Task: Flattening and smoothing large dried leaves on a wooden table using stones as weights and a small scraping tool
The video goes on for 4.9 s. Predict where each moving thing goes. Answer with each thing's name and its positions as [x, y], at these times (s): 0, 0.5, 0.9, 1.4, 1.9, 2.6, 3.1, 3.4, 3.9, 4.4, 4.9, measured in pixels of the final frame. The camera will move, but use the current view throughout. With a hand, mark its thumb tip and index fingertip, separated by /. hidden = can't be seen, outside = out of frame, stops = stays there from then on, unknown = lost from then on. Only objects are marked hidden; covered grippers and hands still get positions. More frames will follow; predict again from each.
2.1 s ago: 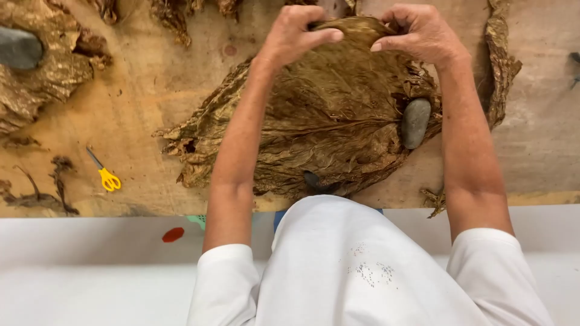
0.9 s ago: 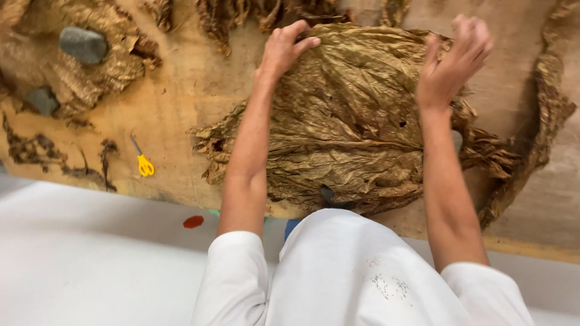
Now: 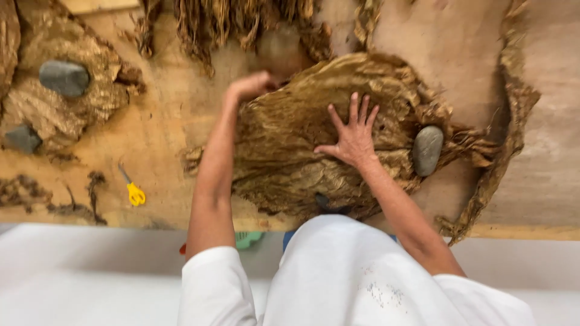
large dried tobacco leaf: [326, 136] [325, 141] [329, 155] [323, 153] [317, 142] [316, 149] [310, 149] [312, 148] [308, 152] [305, 155] [307, 160]
pale round stone: hidden hidden hidden [329, 57] [258, 61] [303, 86] stops
left hand: [276, 100]/[281, 94] [323, 81]/[327, 74] [339, 82]/[339, 72] [326, 75]/[317, 65] [242, 71]/[240, 61] [297, 89]/[287, 82] [242, 121]/[238, 123] [256, 121]/[243, 110] [250, 125]/[246, 119] [228, 113]/[221, 113] [267, 146]/[267, 117]
right hand: [314, 151]/[327, 104] [335, 123]/[349, 97] [333, 124]/[360, 95] [325, 127]/[342, 93] [303, 123]/[321, 70] [308, 126]/[318, 74] [298, 166]/[298, 142] [286, 173]/[281, 157] [271, 186]/[265, 186] [273, 214]/[266, 207] [273, 214]/[267, 205]

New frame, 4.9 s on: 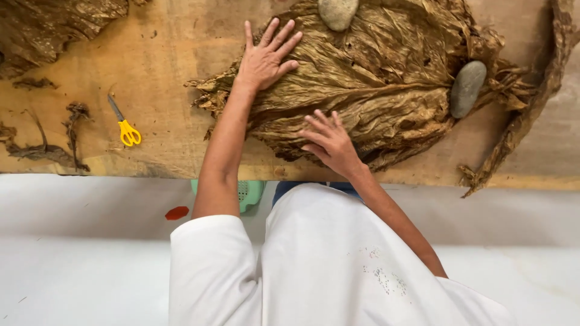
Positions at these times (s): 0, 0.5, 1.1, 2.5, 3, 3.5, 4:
large dried tobacco leaf: [349, 81] [346, 85] [345, 93] [359, 100] [350, 98] [348, 95] [345, 97]
left hand: [301, 66]/[303, 32] [336, 147]/[349, 125] [360, 157]/[380, 146] [345, 165]/[365, 151] [349, 166]/[365, 150] [335, 158]/[364, 150] [354, 171]/[367, 153]
right hand: [304, 145]/[299, 132] [363, 147]/[367, 143] [362, 171]/[384, 153] [414, 189]/[405, 182] [449, 124]/[446, 127] [464, 132]/[463, 143] [454, 163]/[447, 168]

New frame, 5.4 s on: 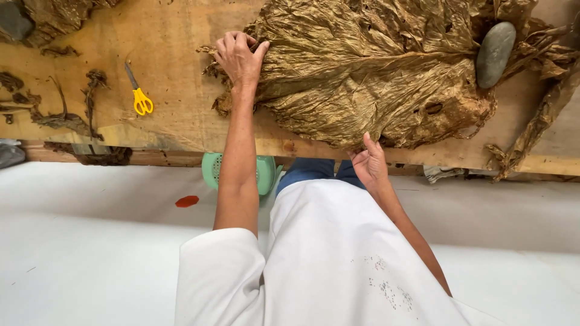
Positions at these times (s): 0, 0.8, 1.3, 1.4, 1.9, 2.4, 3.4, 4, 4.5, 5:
large dried tobacco leaf: [362, 62] [362, 64] [359, 65] [357, 68] [354, 72] [351, 75] [357, 77] [353, 78] [350, 71] [340, 71]
left hand: [267, 43]/[250, 43] [261, 27]/[244, 24] [254, 60]/[254, 57] [285, 123]/[297, 145] [371, 151]/[364, 150] [319, 147]/[315, 147] [261, 123]/[258, 123] [236, 115]/[238, 114] [231, 95]/[229, 99] [215, 97]/[213, 92]
right hand: [365, 134]/[367, 133] [381, 158]/[385, 163] [372, 163]/[366, 148] [361, 161]/[361, 154] [369, 160]/[371, 156] [371, 167]/[372, 165] [380, 167]/[380, 164] [377, 171]/[386, 174] [369, 166]/[370, 163] [359, 164]/[360, 161]

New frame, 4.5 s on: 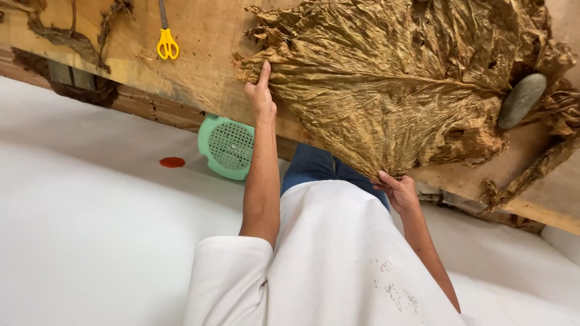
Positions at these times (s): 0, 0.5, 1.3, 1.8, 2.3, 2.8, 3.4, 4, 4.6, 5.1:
large dried tobacco leaf: [394, 77] [389, 74] [394, 75] [396, 73] [393, 84] [388, 87] [386, 87] [387, 86] [389, 82] [392, 81]
left hand: [268, 65]/[262, 69] [256, 62]/[255, 57] [242, 25]/[240, 32] [233, 21]/[215, 8] [338, 143]/[355, 127] [333, 132]/[359, 133] [333, 136]/[358, 134] [323, 136]/[357, 135] [321, 134]/[357, 135] [335, 147]/[359, 137]
right hand: [381, 173]/[382, 171] [374, 169]/[375, 166] [372, 174]/[374, 172] [379, 155]/[371, 143] [352, 131]/[345, 127] [363, 147]/[359, 148] [382, 166]/[380, 166] [388, 164]/[386, 168] [435, 149]/[426, 145] [424, 169]/[418, 178]

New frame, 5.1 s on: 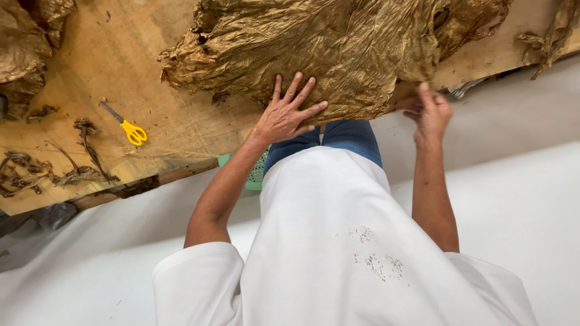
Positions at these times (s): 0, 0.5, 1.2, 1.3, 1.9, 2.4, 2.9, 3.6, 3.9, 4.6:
large dried tobacco leaf: [326, 23] [325, 18] [351, 3] [343, 0] [355, 8] [341, 26] [337, 36] [347, 39] [346, 35] [356, 31]
left hand: [315, 126]/[330, 102] [421, 40]/[439, 2] [426, 68]/outside [428, 69]/[456, 5] [426, 88]/[458, 45] [399, 114]/[432, 78] [408, 112]/[424, 102] [418, 80]/[428, 71] [435, 103]/[437, 83] [421, 118]/[439, 102]
right hand: [424, 83]/[424, 95] [464, 30]/[475, 26] [533, 1]/[522, 2] outside outside [423, 97]/[430, 80] [425, 94]/[431, 90] [427, 98]/[433, 68] [439, 96]/[430, 80] [434, 110]/[424, 97]

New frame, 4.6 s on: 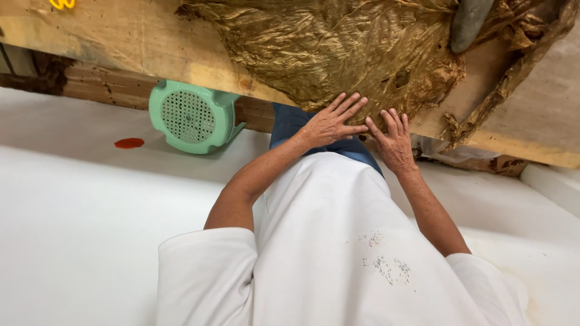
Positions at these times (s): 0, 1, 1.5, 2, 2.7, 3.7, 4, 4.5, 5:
large dried tobacco leaf: [340, 25] [333, 20] [333, 6] [337, 8] [332, 22] [324, 6] [320, 1] [326, 8] [323, 6]
left hand: [355, 137]/[375, 126] [327, 115]/[326, 107] [306, 107]/[332, 91] [312, 115]/[333, 94] [306, 101]/[322, 86] [273, 97]/[283, 84] [259, 102]/[254, 78] [255, 68]/[252, 72] [231, 58]/[228, 57]
right hand: [368, 134]/[365, 117] [326, 106]/[320, 90] [325, 114]/[318, 104] [327, 129]/[318, 123] [321, 123]/[312, 109] [281, 109]/[266, 120] [292, 97]/[287, 99] [293, 101]/[289, 106] [300, 108]/[295, 111]

